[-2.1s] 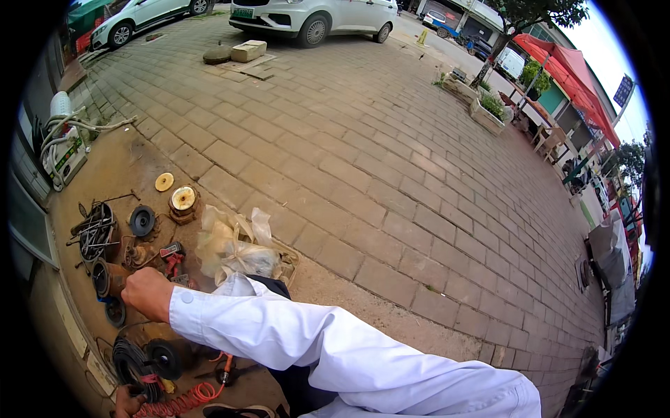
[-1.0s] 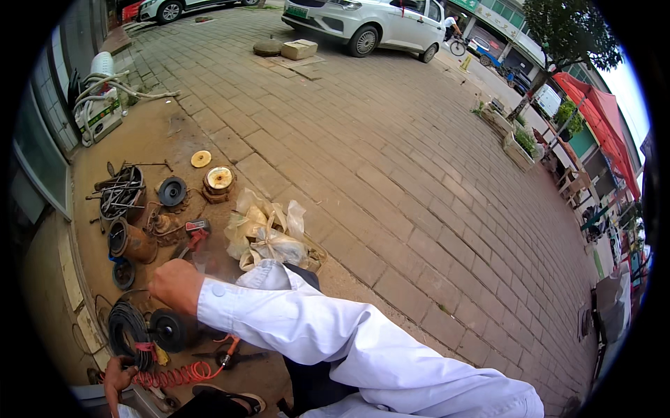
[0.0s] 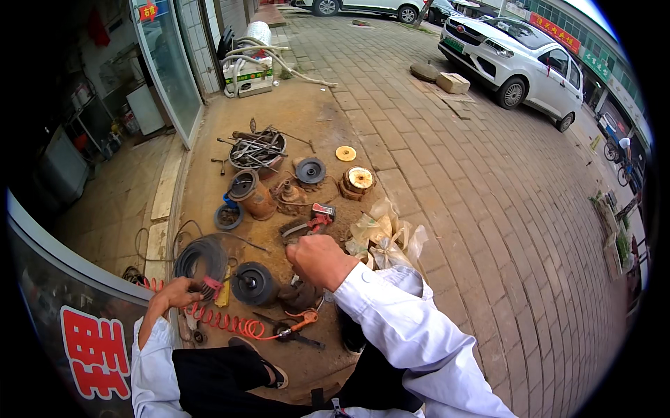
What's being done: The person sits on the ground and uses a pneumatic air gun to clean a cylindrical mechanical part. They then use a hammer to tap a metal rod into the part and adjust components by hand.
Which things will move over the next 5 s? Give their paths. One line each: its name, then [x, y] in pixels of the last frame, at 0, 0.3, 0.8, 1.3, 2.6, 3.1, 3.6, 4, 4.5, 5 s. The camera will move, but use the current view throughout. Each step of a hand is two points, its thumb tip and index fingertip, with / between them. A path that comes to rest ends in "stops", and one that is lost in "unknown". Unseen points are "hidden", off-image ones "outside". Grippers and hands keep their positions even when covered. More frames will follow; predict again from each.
left hand: [201, 298]/[200, 289] [198, 298]/[197, 290] [199, 297]/[198, 290] [191, 302]/[190, 296] [249, 293]/[238, 288] [267, 292]/[251, 284] [268, 291]/[255, 283] [268, 292]/[255, 282] [256, 294]/[248, 284] [249, 289]/[244, 283]
right hand: [297, 261]/[302, 258] [294, 262]/[299, 259] [299, 262]/[298, 259] [277, 260]/[277, 258] [318, 267]/[319, 258] [325, 273]/[315, 260] [301, 270]/[289, 258] [264, 278]/[245, 262] [270, 282]/[261, 271] [258, 294]/[259, 281]

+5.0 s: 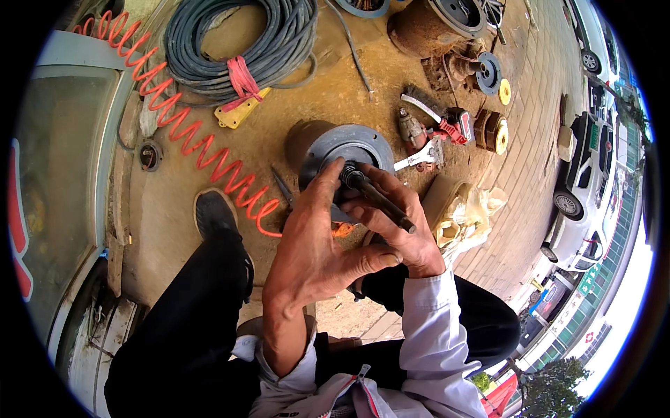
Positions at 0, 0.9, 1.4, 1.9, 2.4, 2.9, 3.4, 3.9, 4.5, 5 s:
cylindrical pump motor with grey flange and shaft: [343, 167] [393, 174] [397, 174] [395, 173] [389, 171] [384, 170] [374, 169] [339, 166] [336, 166] [328, 162]
left hand: [399, 267]/[334, 160] [378, 217]/[328, 163] [382, 221]/[324, 161] [367, 220]/[319, 159] [365, 218]/[327, 159] [358, 217]/[311, 159] [376, 223]/[309, 158] [309, 194]/[302, 153] [321, 181]/[314, 158] [318, 178]/[316, 157]
right hand: [355, 215]/[358, 171] [329, 221]/[334, 172] [336, 226]/[327, 165] [346, 227]/[335, 168] [340, 226]/[331, 169] [351, 221]/[343, 186] [338, 226]/[334, 171] [382, 187]/[376, 185] [350, 186]/[350, 178] [349, 186]/[349, 178]

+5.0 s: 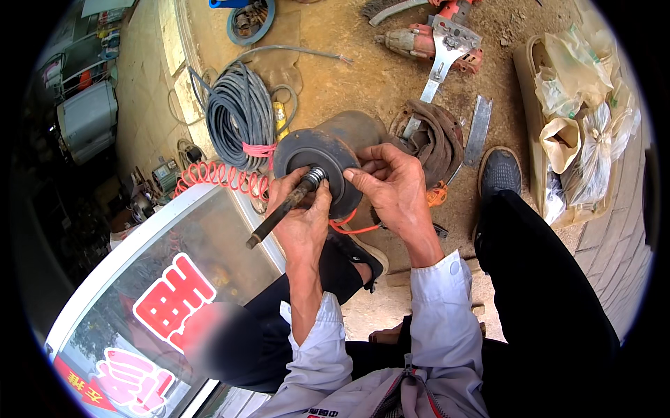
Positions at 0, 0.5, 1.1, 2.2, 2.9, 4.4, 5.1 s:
cylindrical pump motor with grey flange and shaft: [319, 167] [320, 169] [321, 168] [267, 307] [267, 307] [280, 230] [280, 232]
left hand: [323, 184]/[307, 171] [321, 186]/[306, 175] [324, 184]/[308, 172] [168, 310]/[144, 291] [228, 334]/[202, 314] [221, 344]/[192, 327] [222, 347]/[193, 332]

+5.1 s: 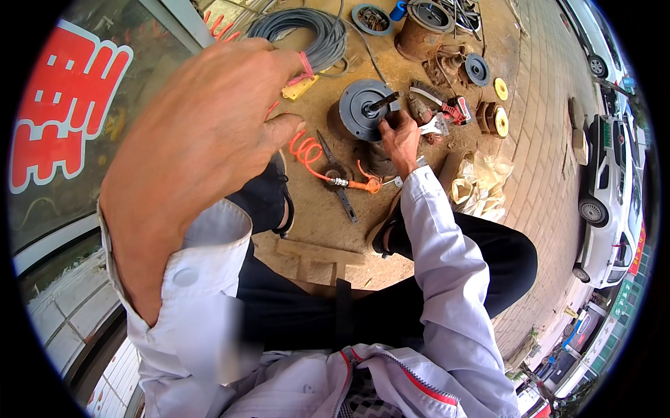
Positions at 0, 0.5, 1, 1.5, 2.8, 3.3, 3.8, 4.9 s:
cylindrical pump motor with grey flange and shaft: [366, 110] [364, 109] [363, 108] [365, 109] [381, 108] [375, 108] stops
left hand: [280, 126]/[293, 70] [277, 123]/[289, 67] [276, 131]/[287, 71] [278, 129]/[290, 72] [357, 98]/[326, 85] [354, 102]/[331, 85] [350, 103]/[329, 88] [355, 102]/[335, 87]
right hand: [382, 121]/[388, 115] [376, 114]/[379, 112] [372, 115]/[378, 110] [369, 115]/[375, 110] [369, 117]/[379, 117] [360, 119]/[378, 116] stops

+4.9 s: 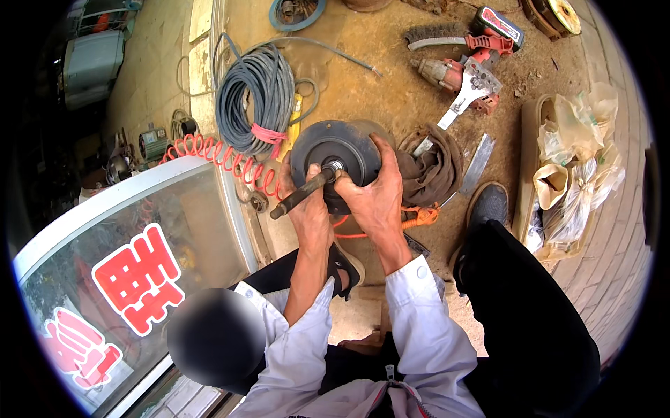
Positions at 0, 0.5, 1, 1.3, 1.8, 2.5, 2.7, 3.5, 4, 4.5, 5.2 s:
left hand: [315, 166]/[297, 150] [316, 165]/[300, 150] [314, 165]/[297, 148] [312, 165]/[294, 149] [311, 166]/[295, 149] [337, 172]/[320, 172] [338, 173]/[319, 186] [323, 186]/[312, 171] stops
right hand: [340, 175]/[374, 140] [339, 176]/[375, 141] [339, 175]/[373, 141] [339, 176]/[372, 141] [384, 160]/[394, 143] [350, 185]/[357, 176] [350, 183]/[356, 177] [387, 168]/[383, 160] [397, 166]/[393, 158] [399, 166]/[395, 159] [403, 165]/[398, 159]

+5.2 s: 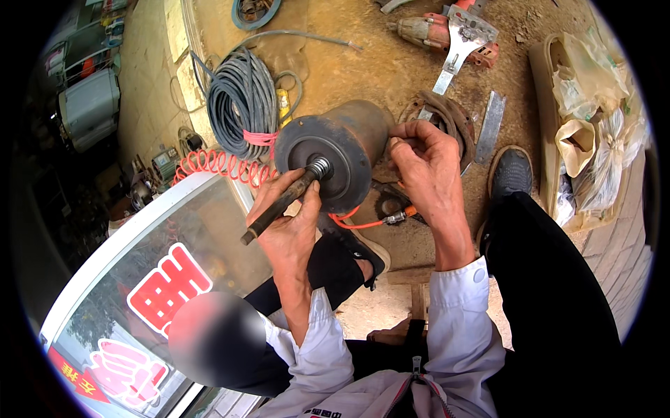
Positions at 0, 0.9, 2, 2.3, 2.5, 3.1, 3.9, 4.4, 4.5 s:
left hand: [312, 186]/[298, 173] [325, 180]/[306, 164] [331, 174]/[311, 164] [334, 181]/[317, 162] [329, 184]/[320, 163] [323, 188]/[310, 163] [327, 189]/[322, 158] stops
right hand: [398, 146]/[393, 139] [382, 150]/[385, 139] [334, 186]/[331, 164] [337, 186]/[327, 160] [330, 184]/[326, 161] [335, 162]/[346, 145] [338, 165]/[345, 149] [342, 162]/[354, 148] [342, 162]/[355, 148]

